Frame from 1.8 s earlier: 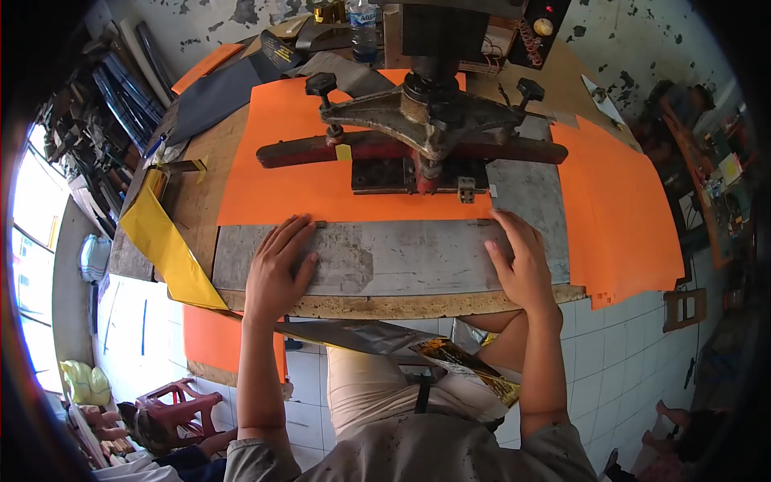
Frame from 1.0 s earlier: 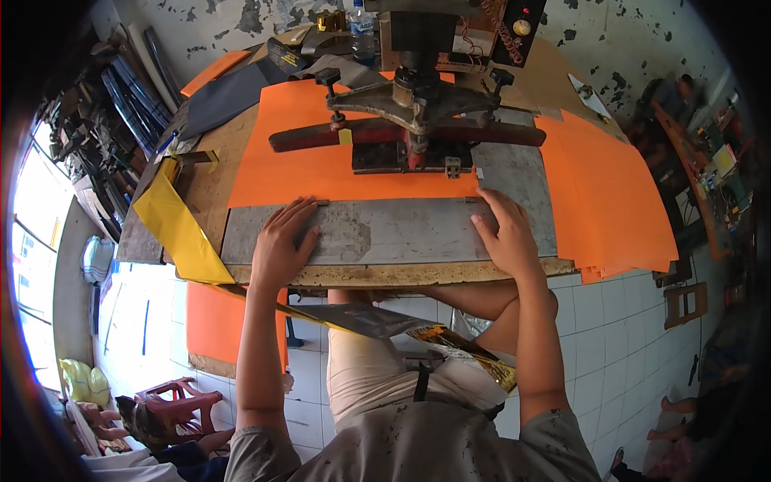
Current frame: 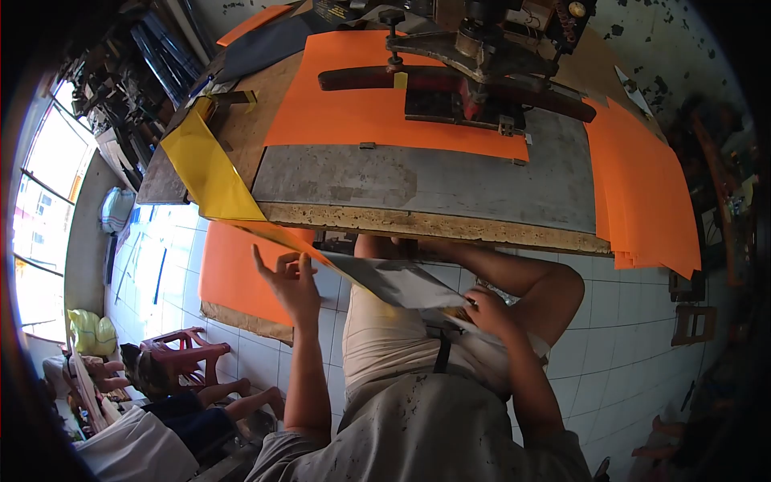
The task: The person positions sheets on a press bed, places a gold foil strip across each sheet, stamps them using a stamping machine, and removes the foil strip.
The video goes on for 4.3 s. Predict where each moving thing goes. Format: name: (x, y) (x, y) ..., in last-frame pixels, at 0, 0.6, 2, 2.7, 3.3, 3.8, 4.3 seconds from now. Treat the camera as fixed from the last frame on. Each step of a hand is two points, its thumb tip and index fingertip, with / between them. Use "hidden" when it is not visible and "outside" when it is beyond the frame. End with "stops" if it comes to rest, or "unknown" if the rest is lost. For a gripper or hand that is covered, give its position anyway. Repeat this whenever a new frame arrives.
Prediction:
gold foil strip: (355, 270) (386, 266) (388, 269) (432, 185) (420, 177) (432, 157) (436, 134)
left hand: (303, 256)/(257, 246) (390, 250)/(392, 218) (288, 195)/(277, 189) (349, 144)/(332, 111) (317, 157)/(311, 140) (312, 133)/(299, 118) (319, 102)/(301, 85)
right hand: (467, 305)/(467, 298) (553, 363)/(558, 364) (566, 344)/(577, 340) (659, 210)/(662, 219) (644, 191)/(648, 196) (632, 176)/(638, 177) (620, 143)/(626, 145)

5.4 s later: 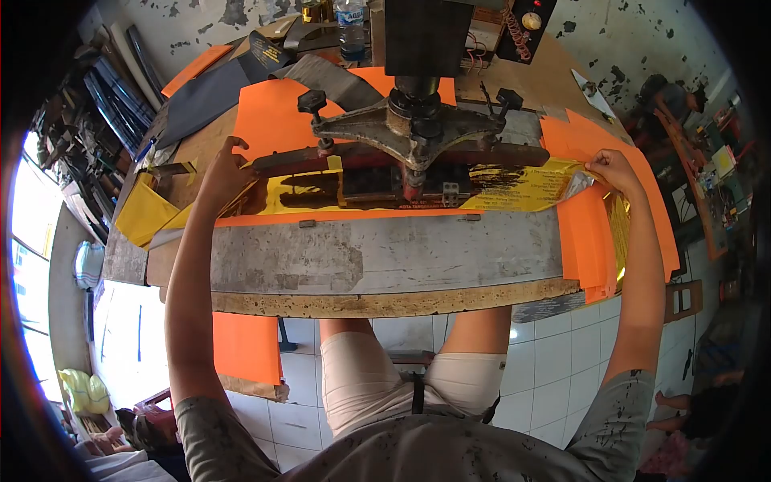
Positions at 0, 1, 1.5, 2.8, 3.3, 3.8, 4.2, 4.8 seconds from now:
gold foil strip: (385, 198) (337, 209) (337, 209) (344, 298) (347, 339) (346, 362) (341, 348) (366, 347)
left hand: (256, 173)/(243, 148) (269, 303)/(253, 279) (332, 337)/(294, 304) (441, 374)/(433, 335) (505, 386)/(507, 348) (509, 408)/(523, 376) (500, 399)/(509, 371) (497, 401)/(509, 376)
right hand: (588, 165)/(593, 167) (494, 248)/(501, 223) (481, 235)/(483, 210) (542, 275)/(548, 249) (528, 393)/(534, 376) (550, 373)/(558, 323) (550, 356)/(553, 330) (569, 343)/(574, 327)

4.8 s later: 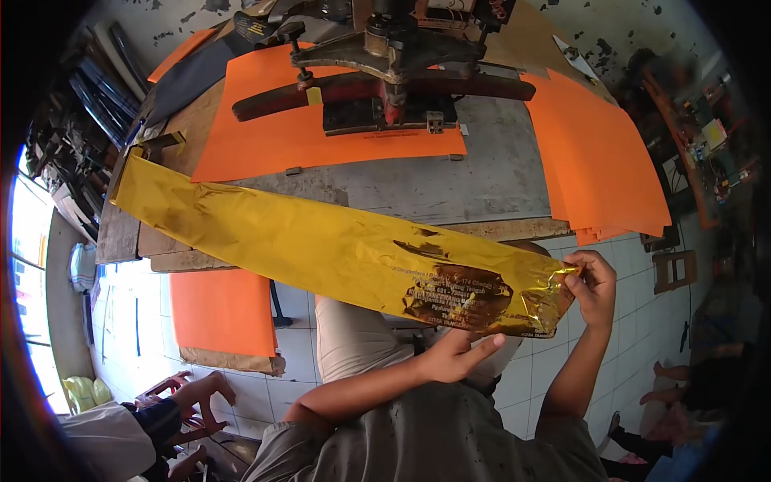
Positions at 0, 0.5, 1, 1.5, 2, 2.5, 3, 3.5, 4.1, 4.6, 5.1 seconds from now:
gold foil strip: (349, 255) (354, 259) (315, 254) (310, 268) (308, 289) (295, 314) (356, 342) (348, 353) (339, 298) (320, 290) (320, 185)
left hand: (497, 341)/(507, 315) (477, 358)/(484, 336) (400, 351)/(407, 319) (439, 338)/(442, 302) (415, 337)/(400, 326) (381, 339)/(363, 333) (345, 333)/(323, 332) (314, 341)/(297, 336) (232, 264)/(218, 265) (177, 259)/(167, 260) (220, 161)/(208, 172)
right hand: (566, 277)/(570, 261) (554, 289)/(556, 272) (489, 352)/(490, 343) (495, 360)/(494, 352) (500, 362)/(505, 352) (491, 350)/(496, 336) (483, 337)/(489, 327) (494, 334)/(500, 325) (522, 270)/(531, 271) (519, 260)/(526, 261) (497, 149)/(508, 155)

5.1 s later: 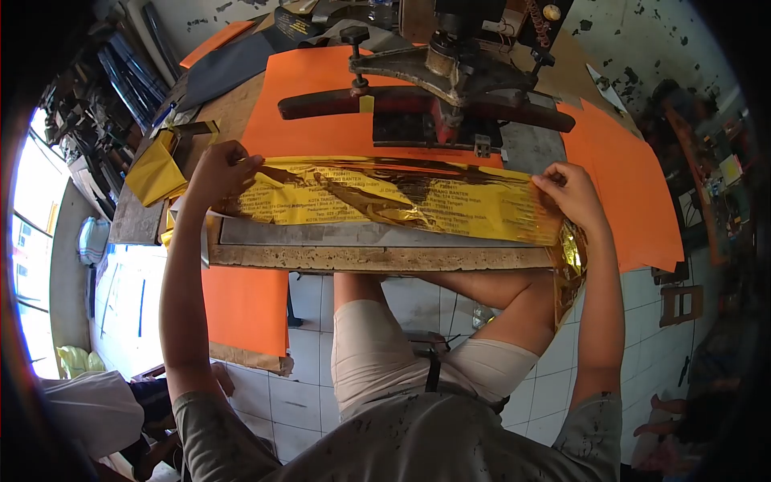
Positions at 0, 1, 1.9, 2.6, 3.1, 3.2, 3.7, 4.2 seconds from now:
gold foil strip: (367, 196) (386, 154) (380, 163) (382, 173) (383, 234) (380, 266) (378, 383) (373, 355)
left hand: (259, 157)/(244, 166) (267, 140)/(251, 143) (261, 138)/(249, 143) (256, 144)/(243, 152) (211, 213)/(197, 216) (206, 238)/(192, 241) (239, 340)/(224, 336) (288, 331)/(278, 320)
right hand: (536, 179)/(544, 184) (516, 171)/(531, 175) (517, 174)/(531, 176) (534, 196)/(549, 200) (563, 277)/(579, 277) (568, 292)/(584, 292) (557, 339)/(565, 335) (497, 332)/(502, 322)

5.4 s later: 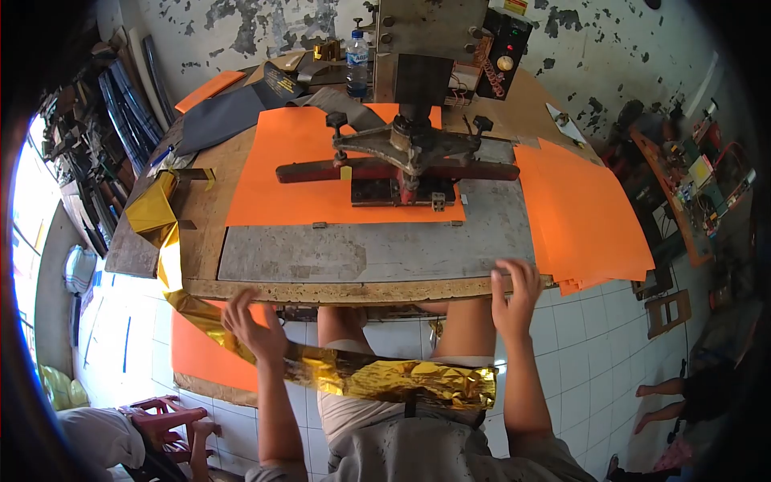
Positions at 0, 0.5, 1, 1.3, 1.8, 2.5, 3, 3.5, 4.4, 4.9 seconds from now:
orange sheet: (334, 193) (330, 182) (329, 177) (336, 234) (351, 271) (355, 271) (354, 272) (359, 287) (602, 221) (583, 214)
left hand: (264, 302)/(253, 292) (241, 219)/(226, 217) (232, 192)/(222, 184) (201, 267)/(193, 252) (216, 336)/(213, 320) (219, 337)/(212, 321) (202, 317)/(210, 305) (210, 341)/(209, 313) (548, 293)/(544, 266) (277, 373)/(268, 366)
right hand: (495, 275)/(501, 264) (449, 215)/(465, 215) (449, 202)/(458, 199) (471, 279)/(481, 266) (469, 347)/(475, 307) (475, 338)/(478, 301) (481, 305)/(478, 283) (482, 314)/(483, 292) (654, 234)/(661, 212) (599, 240)/(608, 229)

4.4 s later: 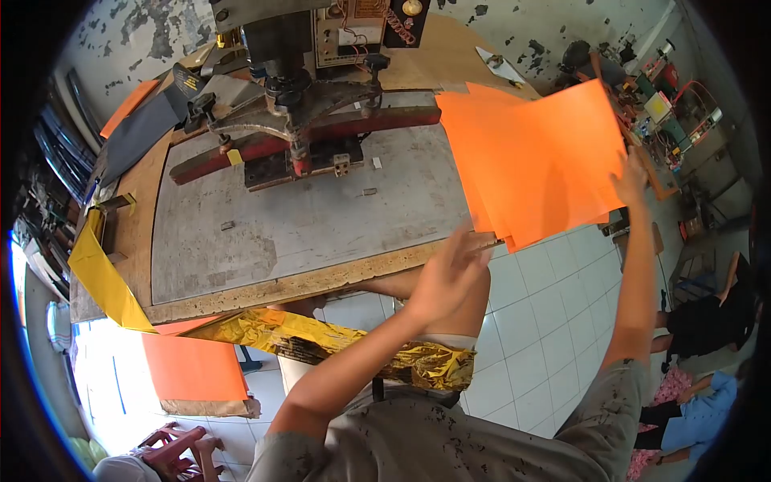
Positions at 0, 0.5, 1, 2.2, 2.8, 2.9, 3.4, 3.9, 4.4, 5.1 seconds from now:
gold foil strip: (295, 334) (295, 334) (295, 334) (232, 338) (287, 471) stops
orange sheet: (552, 163) (527, 158) stops
orange sheet: (195, 365) (195, 365) (170, 360) (129, 426) (99, 421) (115, 357) (155, 325) (202, 254) outside (281, 338)
left hand: (485, 259)/(476, 226) (241, 379)/(232, 374) (233, 349)/(222, 348) (83, 422)/(80, 413) unknown
right hand: (613, 172)/(619, 148) (548, 184)/(558, 171) (409, 281)/(421, 249) (282, 389)/(267, 372) (248, 406)/(221, 372) (239, 399)/(212, 361) (265, 444)/(237, 436) (315, 435)/(301, 430) outside (308, 315)/(297, 281)

